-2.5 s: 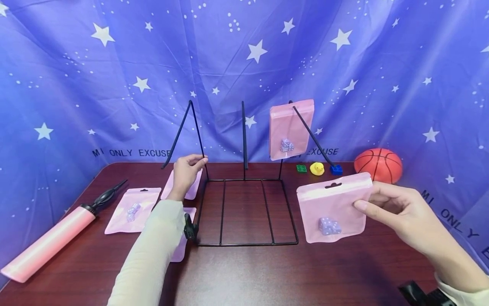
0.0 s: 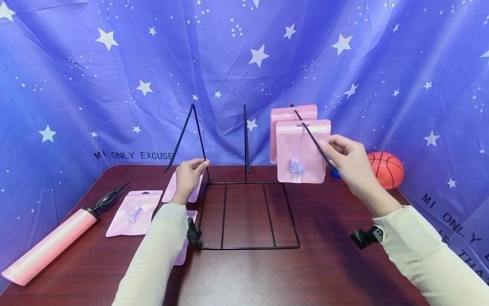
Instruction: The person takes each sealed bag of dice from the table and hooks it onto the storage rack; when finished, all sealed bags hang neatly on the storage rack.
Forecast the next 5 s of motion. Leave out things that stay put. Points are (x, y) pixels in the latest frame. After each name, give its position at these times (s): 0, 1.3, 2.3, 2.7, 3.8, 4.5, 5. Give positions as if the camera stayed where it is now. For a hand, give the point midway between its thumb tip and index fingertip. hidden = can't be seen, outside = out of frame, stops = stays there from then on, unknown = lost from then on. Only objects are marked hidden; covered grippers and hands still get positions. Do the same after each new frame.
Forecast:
pink sealed bag of dice: (303, 152) (298, 146) (294, 139) stops
right hand: (321, 144) (316, 136) (313, 129) (312, 129) (315, 146) (315, 161) (313, 174)

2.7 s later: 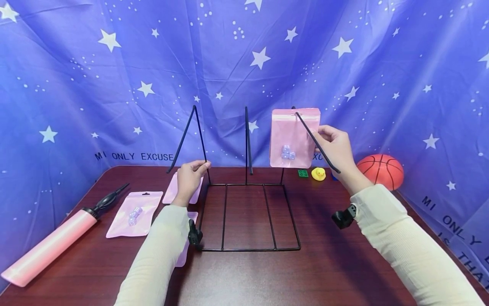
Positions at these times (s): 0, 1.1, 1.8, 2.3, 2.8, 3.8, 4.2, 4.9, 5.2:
left hand: (211, 162) (212, 162) (210, 162) (204, 163) (198, 167) (167, 187) (154, 195) (155, 211) (156, 217)
right hand: (313, 131) (316, 148) (316, 162) (314, 176) (306, 186) (288, 173) (284, 173) stops

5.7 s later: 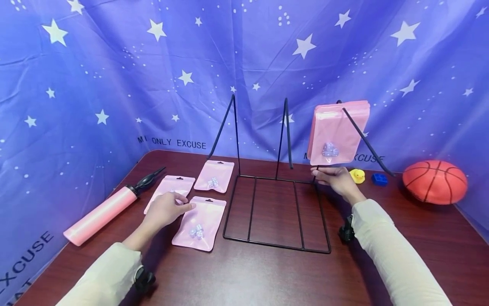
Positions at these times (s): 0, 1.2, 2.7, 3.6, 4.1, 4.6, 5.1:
pink sealed bag of dice: (199, 223) (201, 223) (200, 222) (212, 201) (214, 191) (215, 188) (220, 184)
left hand: (192, 207) (200, 214) (197, 209) (196, 193) (196, 180) (198, 174) (201, 173)

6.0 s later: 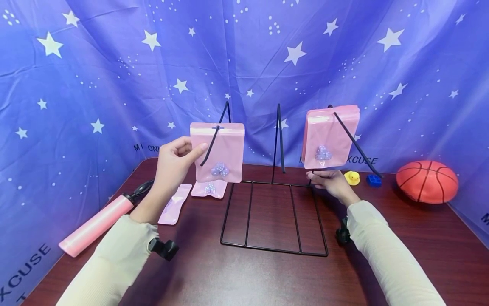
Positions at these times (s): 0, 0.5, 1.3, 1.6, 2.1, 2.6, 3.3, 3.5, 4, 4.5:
pink sealed bag of dice: (218, 153) (224, 139) (226, 129) stops
left hand: (205, 148) (214, 133) (217, 121) (219, 121) (219, 122) (213, 127) (188, 152) (179, 163) (168, 181) (167, 192)

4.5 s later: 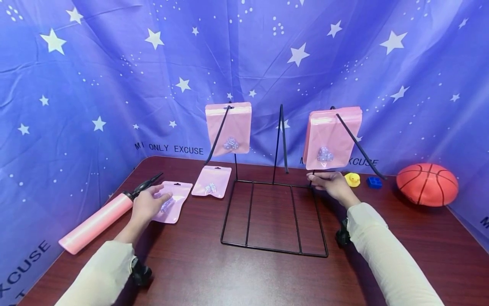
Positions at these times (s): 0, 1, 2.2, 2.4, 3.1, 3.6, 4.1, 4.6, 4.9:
pink sealed bag of dice: (168, 202) (169, 202) (169, 203) (170, 204) (164, 204) (176, 201) (192, 196) (204, 198) (206, 190)
left hand: (168, 191) (164, 195) (161, 197) (160, 196) (156, 194) (168, 189) (178, 188) (183, 192) (187, 186)

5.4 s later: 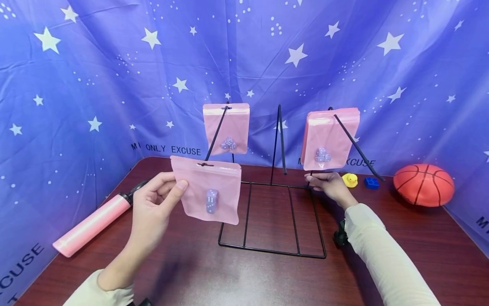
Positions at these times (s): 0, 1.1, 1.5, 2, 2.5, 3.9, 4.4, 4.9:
pink sealed bag of dice: (208, 190) (217, 166) (220, 153) (225, 140) (226, 134) stops
left hand: (189, 182) (200, 158) (205, 146) (212, 134) (212, 130) (204, 137) (198, 151) (193, 166)

